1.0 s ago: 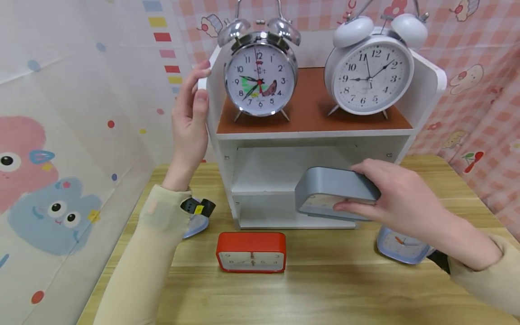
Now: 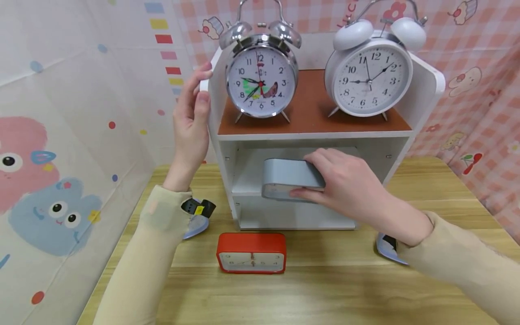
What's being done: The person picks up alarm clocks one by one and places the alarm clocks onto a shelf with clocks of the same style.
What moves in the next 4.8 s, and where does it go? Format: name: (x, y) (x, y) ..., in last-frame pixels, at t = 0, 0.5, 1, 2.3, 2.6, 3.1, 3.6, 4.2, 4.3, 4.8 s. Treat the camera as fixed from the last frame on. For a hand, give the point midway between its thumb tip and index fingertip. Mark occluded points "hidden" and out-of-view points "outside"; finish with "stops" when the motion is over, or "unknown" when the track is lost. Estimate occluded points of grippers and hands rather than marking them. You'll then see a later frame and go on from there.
gray rectangular alarm clock: (298, 181) (283, 176) (275, 173) (273, 169) (273, 167) (269, 165) (265, 164) stops
right hand: (296, 180) (281, 176) (270, 168) (261, 160) (262, 166) (259, 164) (255, 162) stops

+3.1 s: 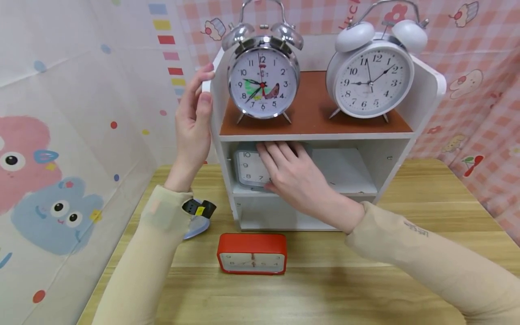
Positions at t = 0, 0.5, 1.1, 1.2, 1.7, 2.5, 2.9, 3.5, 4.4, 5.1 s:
left hand: (213, 88) (213, 87) (213, 87) (213, 87) (213, 87) (214, 87) (214, 86) (214, 87) (213, 86) (198, 103)
right hand: (260, 164) (256, 163) (255, 163) (255, 163) (254, 163) (258, 181) (271, 188) (295, 176) (371, 127) (414, 100)

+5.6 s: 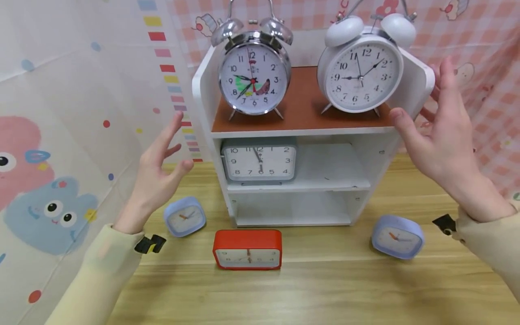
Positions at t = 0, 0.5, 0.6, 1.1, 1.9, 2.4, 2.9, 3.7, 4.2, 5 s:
red rectangular alarm clock: (248, 250) (248, 250) (248, 250) (248, 250) (248, 250) (248, 249) (249, 248) (264, 242) (283, 237) (307, 203)
left hand: (191, 137) (201, 180) (207, 188) (224, 217) (229, 234) (232, 238) (234, 238) (245, 234) (262, 231) (282, 203)
right hand: (407, 87) (396, 90) (396, 92) (393, 99) stops

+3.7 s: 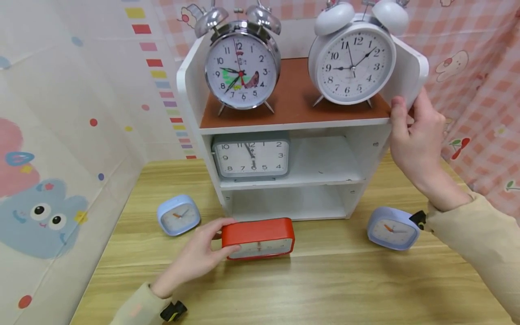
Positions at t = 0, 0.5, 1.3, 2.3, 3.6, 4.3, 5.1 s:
red rectangular alarm clock: (258, 239) (277, 234) (300, 199) (328, 173) (336, 159) stops
left hand: (240, 232) (257, 228) (276, 199) (304, 172) (315, 155) (327, 154) (324, 149)

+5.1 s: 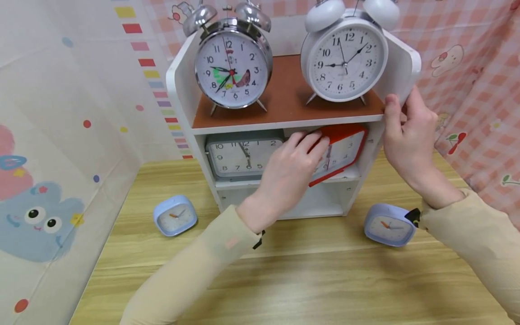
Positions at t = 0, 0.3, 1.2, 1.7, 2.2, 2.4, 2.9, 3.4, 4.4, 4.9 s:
left hand: (318, 148) (319, 150) (313, 145) (312, 143) (311, 144) (312, 143) (312, 141) (318, 150) (284, 176) (253, 197)

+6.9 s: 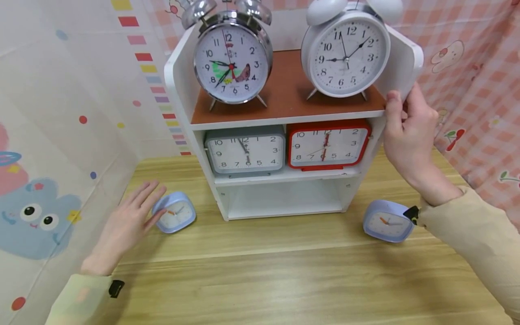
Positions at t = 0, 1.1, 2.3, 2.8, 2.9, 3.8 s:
small light blue square alarm clock: (174, 212) (174, 212) (178, 215) (185, 220) (188, 223) (210, 230)
left hand: (169, 197) (175, 205) (178, 206) (185, 211) (188, 213) (212, 224)

